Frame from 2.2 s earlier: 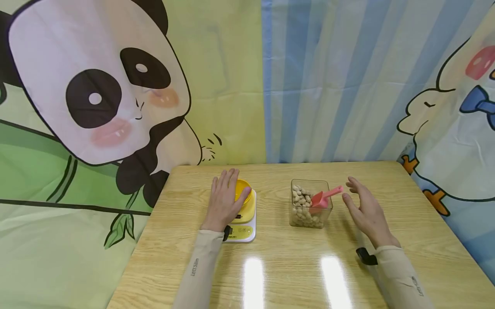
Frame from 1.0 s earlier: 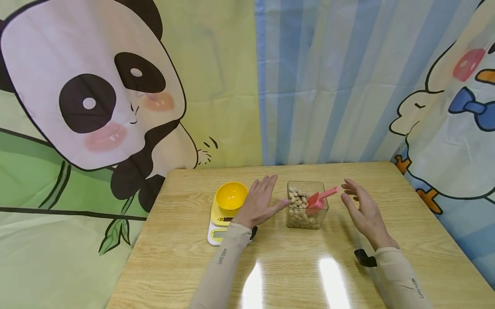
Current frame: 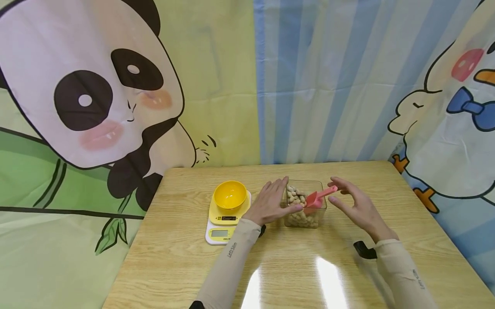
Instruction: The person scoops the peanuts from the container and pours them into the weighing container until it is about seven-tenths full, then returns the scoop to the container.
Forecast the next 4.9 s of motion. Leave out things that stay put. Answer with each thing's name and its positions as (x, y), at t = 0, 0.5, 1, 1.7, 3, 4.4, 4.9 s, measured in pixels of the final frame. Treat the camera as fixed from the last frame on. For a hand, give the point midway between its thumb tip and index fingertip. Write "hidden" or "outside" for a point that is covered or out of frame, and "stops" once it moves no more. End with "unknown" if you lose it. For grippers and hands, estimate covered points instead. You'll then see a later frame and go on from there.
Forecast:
right hand: (330, 189) (326, 194) stops

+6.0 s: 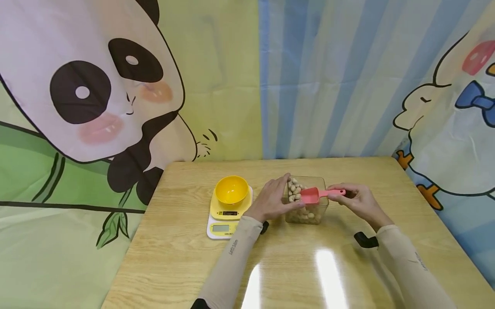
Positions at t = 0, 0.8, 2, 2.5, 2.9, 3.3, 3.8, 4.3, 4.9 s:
pink plastic scoop: (316, 195) (313, 194) (314, 193) (315, 192) (317, 191) (319, 188) (318, 181) (312, 176) (303, 172)
scoopful of peanuts: hidden hidden (295, 193) (298, 190) (300, 189) (301, 186) (301, 180) (295, 174) (286, 170)
right hand: (327, 194) (325, 193) (324, 193) (329, 193) (331, 193) (333, 190) (332, 184) (328, 178) (318, 173)

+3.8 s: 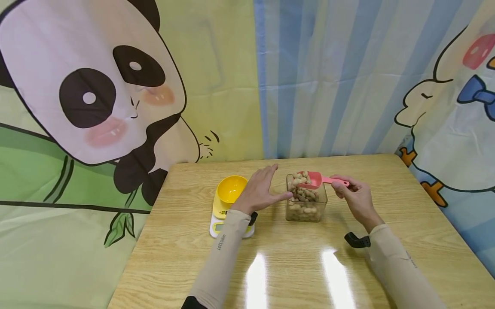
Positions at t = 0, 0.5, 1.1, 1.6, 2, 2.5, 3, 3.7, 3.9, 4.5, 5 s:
pink plastic scoop: (318, 179) (312, 175) (303, 171) (288, 165) (277, 165) (265, 170) (257, 172) (250, 179) (251, 178) (264, 174) (295, 173)
scoopful of peanuts: (302, 179) (296, 173) (287, 169) (273, 164) (262, 164) (252, 169) (247, 172) (235, 192) stops
left hand: (284, 179) (264, 174) (243, 174) (231, 180) (228, 183) stops
right hand: (332, 182) (328, 176) (318, 171) (302, 165) (290, 164) (278, 167) (269, 169) (256, 175) (258, 173) (275, 170) (311, 171)

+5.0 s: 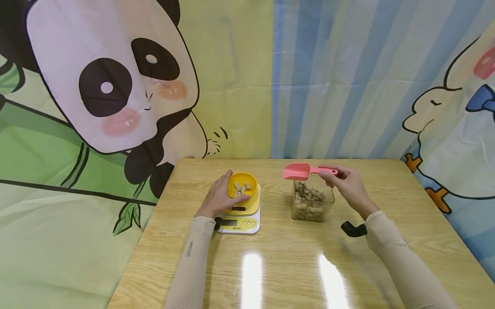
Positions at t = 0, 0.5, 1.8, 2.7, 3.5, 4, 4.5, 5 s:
pink plastic scoop: (304, 172) (324, 175) (328, 182) (321, 185) (323, 185) (321, 186) (319, 189) (315, 187)
left hand: (237, 183) (246, 178) (298, 184) stops
right hand: (320, 171) (341, 176) (343, 182) (329, 184) (327, 184) (330, 184) (329, 186) (323, 185)

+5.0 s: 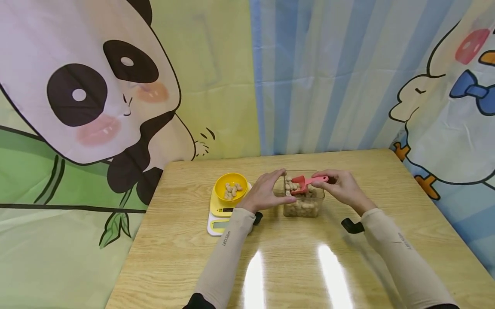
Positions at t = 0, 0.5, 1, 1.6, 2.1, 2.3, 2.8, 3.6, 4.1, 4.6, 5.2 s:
pink plastic scoop: (305, 184) (305, 185) (308, 186) (307, 186) (303, 184) (304, 184) (310, 186) (313, 184) (315, 181) (314, 177) (311, 176)
scoopful of peanuts: (292, 186) (292, 187) (293, 188) (293, 187) (293, 186) (293, 187) (294, 186) (297, 183) (298, 180) (297, 177) (294, 176)
right hand: (312, 181) (315, 182) (321, 184) (319, 183) (312, 181) (315, 181) (323, 184) (327, 184) (329, 182) (328, 179) (326, 178)

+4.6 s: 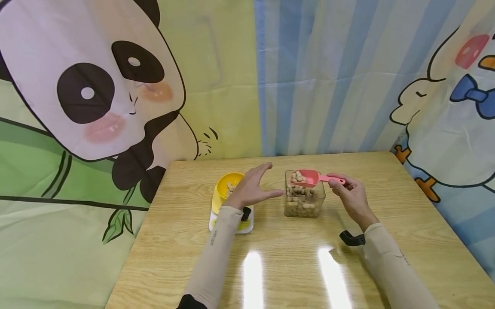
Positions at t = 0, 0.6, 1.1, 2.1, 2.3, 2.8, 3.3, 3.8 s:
pink plastic scoop: (315, 178) (312, 177) (310, 175) (302, 171) (299, 170) (292, 165) (279, 164) (263, 168)
scoopful of peanuts: (298, 177) (295, 176) (294, 174) (286, 170) (282, 169) (275, 165) (263, 164) (248, 171)
left hand: (276, 177) (256, 177) (240, 175) (228, 181) unknown
right hand: (329, 180) (326, 178) (324, 176) (317, 171) (314, 169) (305, 164) (293, 162) (275, 165)

